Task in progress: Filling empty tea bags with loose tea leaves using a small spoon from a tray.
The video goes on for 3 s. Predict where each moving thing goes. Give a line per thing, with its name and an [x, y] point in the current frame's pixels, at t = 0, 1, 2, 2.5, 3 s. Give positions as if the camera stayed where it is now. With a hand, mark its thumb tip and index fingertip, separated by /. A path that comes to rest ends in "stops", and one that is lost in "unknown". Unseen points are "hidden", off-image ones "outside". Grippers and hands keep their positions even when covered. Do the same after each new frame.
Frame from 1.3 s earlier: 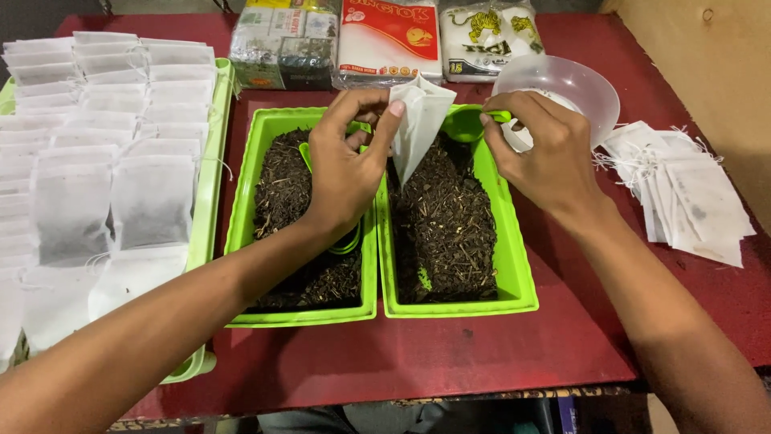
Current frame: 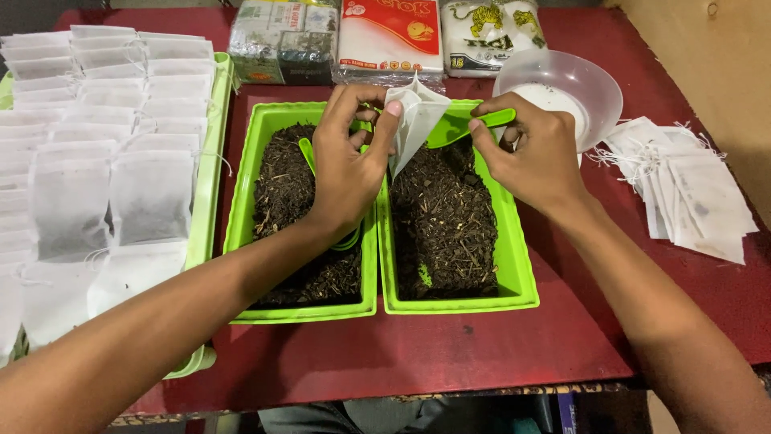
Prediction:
white empty tea bag: [414, 121] [428, 123] [428, 123] [429, 127] [412, 114]
green plastic spoon: [465, 123] [515, 60] [501, 73] [489, 76] [475, 109]
left hand: [392, 106]/[393, 101] [413, 120]/[407, 99] [413, 115]/[413, 97] [413, 117]/[413, 97] [390, 102]/[393, 89]
right hand: [477, 128]/[477, 120] [552, 66]/[557, 62] [535, 93]/[550, 83] [514, 104]/[526, 93] [486, 109]/[484, 102]

